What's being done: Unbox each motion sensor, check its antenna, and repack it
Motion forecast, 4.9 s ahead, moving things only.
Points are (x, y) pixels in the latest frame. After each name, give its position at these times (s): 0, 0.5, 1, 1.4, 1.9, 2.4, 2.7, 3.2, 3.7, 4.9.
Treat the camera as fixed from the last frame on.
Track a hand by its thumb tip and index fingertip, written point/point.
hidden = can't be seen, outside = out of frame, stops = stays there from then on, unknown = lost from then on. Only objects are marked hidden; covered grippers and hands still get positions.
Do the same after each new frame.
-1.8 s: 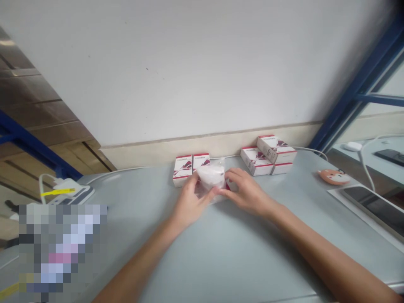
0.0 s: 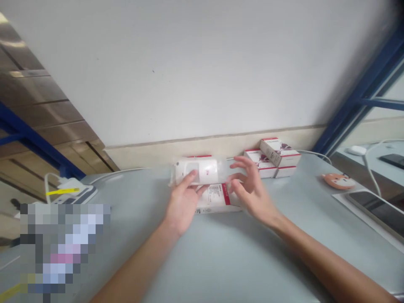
white motion sensor in clear plastic bag: (199, 172) (213, 176) (217, 181) (215, 179) (212, 189) (209, 186) (216, 179) (236, 178) (230, 167) (227, 167)
open red and white sensor box: (213, 198) (213, 198) (213, 198) (213, 198) (213, 198) (213, 198) (213, 198) (213, 196) (212, 188) (216, 192)
left hand: (197, 170)/(200, 166) (219, 191)/(191, 156) (217, 196)/(209, 174) (209, 176)/(203, 174) (203, 176)/(210, 192) (200, 174)/(206, 175) (196, 171)/(216, 173) (219, 206)/(220, 185) (221, 197)/(213, 171) (223, 201)/(211, 173)
right hand: (231, 181)/(233, 162) (232, 172)/(236, 178) (236, 170)/(238, 174) (238, 173)/(238, 178) (243, 182)/(231, 180) (216, 204)/(213, 177) (225, 186)/(222, 170) (240, 166)/(243, 185) (239, 173)/(234, 181) (238, 174)/(245, 163)

